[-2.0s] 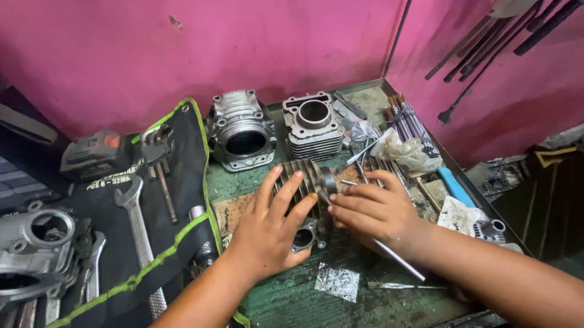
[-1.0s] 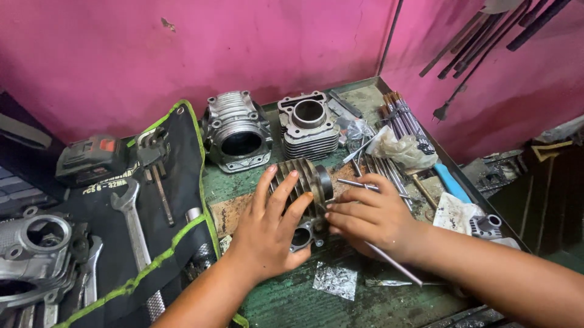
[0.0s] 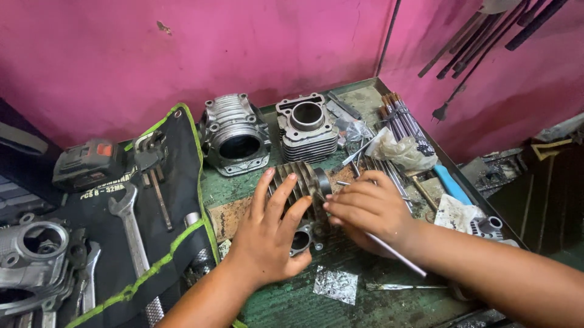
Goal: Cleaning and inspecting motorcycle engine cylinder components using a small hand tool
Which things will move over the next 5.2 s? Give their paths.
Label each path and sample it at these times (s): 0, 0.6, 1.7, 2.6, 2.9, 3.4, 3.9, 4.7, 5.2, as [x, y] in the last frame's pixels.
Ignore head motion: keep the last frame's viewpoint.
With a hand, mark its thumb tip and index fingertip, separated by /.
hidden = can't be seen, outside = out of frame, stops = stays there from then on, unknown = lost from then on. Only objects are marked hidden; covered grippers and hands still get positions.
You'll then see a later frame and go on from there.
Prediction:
thin purple-handled brush: [375, 239] [376, 249] [385, 238] [389, 238] [389, 252] [377, 255] [383, 244] [382, 240] [381, 234]
left hand: [308, 248]/[306, 199] [307, 253]/[307, 199] [307, 249]/[307, 199] [307, 252]/[306, 197] [305, 248]/[303, 190] stops
right hand: [328, 220]/[325, 208] [325, 229]/[326, 222] [338, 231]/[345, 218] [344, 241]/[345, 227] [337, 252]/[337, 235] [328, 245]/[325, 240] [334, 237]/[328, 228] [333, 234]/[328, 227] [332, 232]/[328, 225]

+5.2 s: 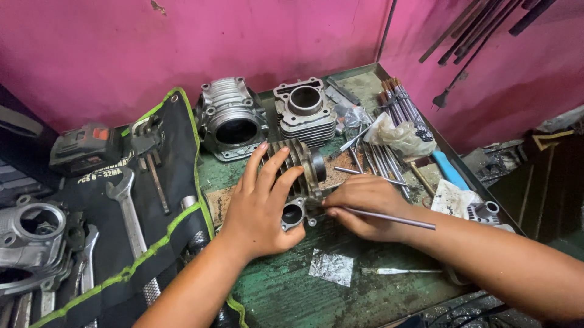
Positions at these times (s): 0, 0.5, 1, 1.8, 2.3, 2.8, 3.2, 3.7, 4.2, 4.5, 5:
thin purple-handled brush: [376, 215] [384, 206] [375, 195] [371, 206] [376, 212] [379, 204] [385, 207] [380, 208] [383, 209] [384, 210] [379, 207]
right hand: [328, 213]/[323, 207] [337, 193]/[336, 191] [334, 184]/[329, 174] [333, 190]/[328, 178] [339, 198]/[331, 195] [340, 187]/[334, 177] [340, 189]/[335, 181] [336, 195]/[332, 194] [338, 195]/[336, 198] [338, 198]/[335, 198] [336, 195]/[330, 194]

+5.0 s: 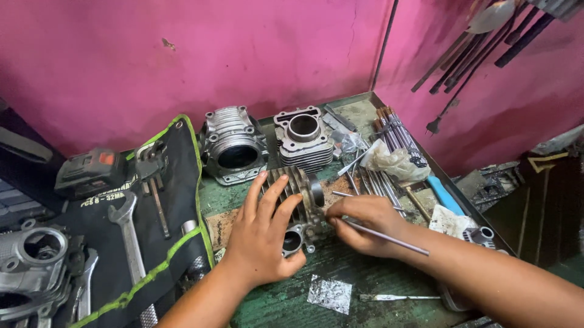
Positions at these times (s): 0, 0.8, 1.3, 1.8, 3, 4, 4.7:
thin purple-handled brush: [374, 233] [370, 233] [374, 242] [369, 233] [376, 242] [372, 246] [373, 247]
left hand: [301, 251]/[297, 197] [301, 249]/[298, 197] [301, 251]/[298, 197] [301, 251]/[298, 197] [302, 250]/[297, 195] [302, 243]/[296, 183] [302, 244]/[297, 185]
right hand: [333, 222]/[326, 220] [327, 218]/[321, 207] [336, 226]/[325, 217] [329, 231]/[325, 223] [336, 235]/[335, 238] [328, 244]/[325, 232] [326, 236]/[323, 223]

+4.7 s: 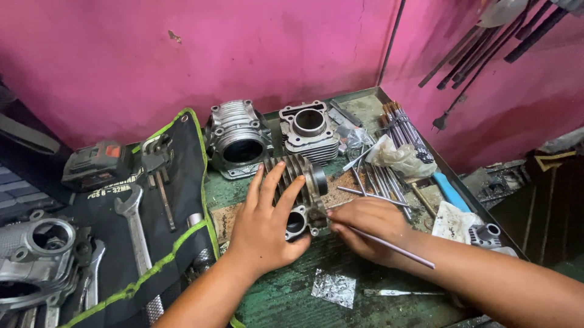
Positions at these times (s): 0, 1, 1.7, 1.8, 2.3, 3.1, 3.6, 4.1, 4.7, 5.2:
thin purple-handled brush: [380, 241] [373, 236] [378, 227] [375, 232] [378, 226] [373, 224] [370, 240] [371, 234] [368, 240] [371, 243]
left hand: [307, 238]/[303, 179] [307, 237]/[302, 181] [309, 238]/[303, 181] [310, 238]/[302, 181] [310, 240]/[302, 180] [309, 235]/[291, 173] [312, 233]/[291, 177] stops
right hand: [332, 230]/[329, 217] [330, 231]/[322, 220] [335, 225]/[326, 217] [330, 233]/[321, 222] [335, 222]/[325, 214] [332, 219]/[323, 207] [330, 243]/[312, 223] [330, 231]/[315, 214] [323, 232]/[311, 223] [326, 236]/[314, 225]

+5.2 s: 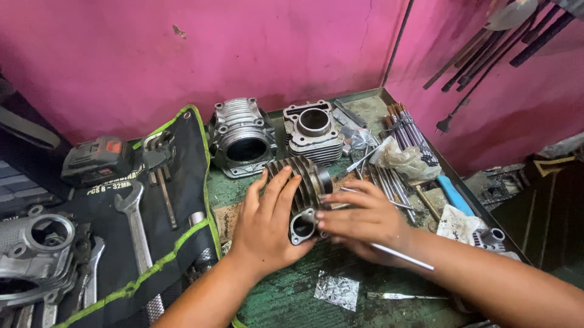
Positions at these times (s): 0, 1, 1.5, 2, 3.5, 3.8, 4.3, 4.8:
dirty finned engine cylinder: [299, 195] [300, 195] [300, 195] [301, 203] [297, 205] [296, 203] [298, 206] [297, 209]
thin purple-handled brush: [379, 247] [373, 259] [376, 248] [385, 243] [393, 256] [381, 245] [382, 241] [377, 249]
left hand: [316, 237]/[297, 180] [315, 240]/[296, 180] [316, 240]/[298, 180] [320, 249]/[307, 185] [323, 259]/[318, 200] [319, 254]/[315, 195] [319, 252]/[319, 205] [330, 246]/[312, 210]
right hand: [332, 239]/[320, 227] [328, 251]/[314, 245] [336, 246]/[327, 235] [345, 241]/[335, 232] [351, 247]/[350, 246] [342, 233]/[342, 233] [347, 232]/[344, 231] [345, 239]/[343, 238]

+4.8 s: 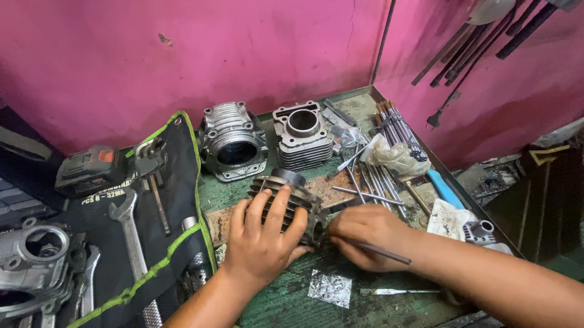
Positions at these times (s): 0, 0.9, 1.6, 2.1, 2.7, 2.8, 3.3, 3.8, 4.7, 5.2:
thin purple-handled brush: [365, 246] [369, 244] [362, 249] [366, 236] [393, 239] [389, 238] [378, 232] [383, 244] stops
left hand: [320, 245]/[300, 210] [310, 237]/[294, 211] [312, 250]/[297, 217] [310, 246]/[300, 216] [311, 230]/[307, 210] [312, 230]/[308, 208] [307, 220]/[310, 207] stops
right hand: [333, 238]/[332, 236] [336, 235]/[331, 231] [326, 246]/[325, 245] [330, 232]/[328, 228] [348, 232]/[345, 232] [347, 228]/[340, 222] [336, 224]/[331, 220] [341, 231]/[336, 233] [335, 231]/[331, 230] [336, 228]/[333, 229]

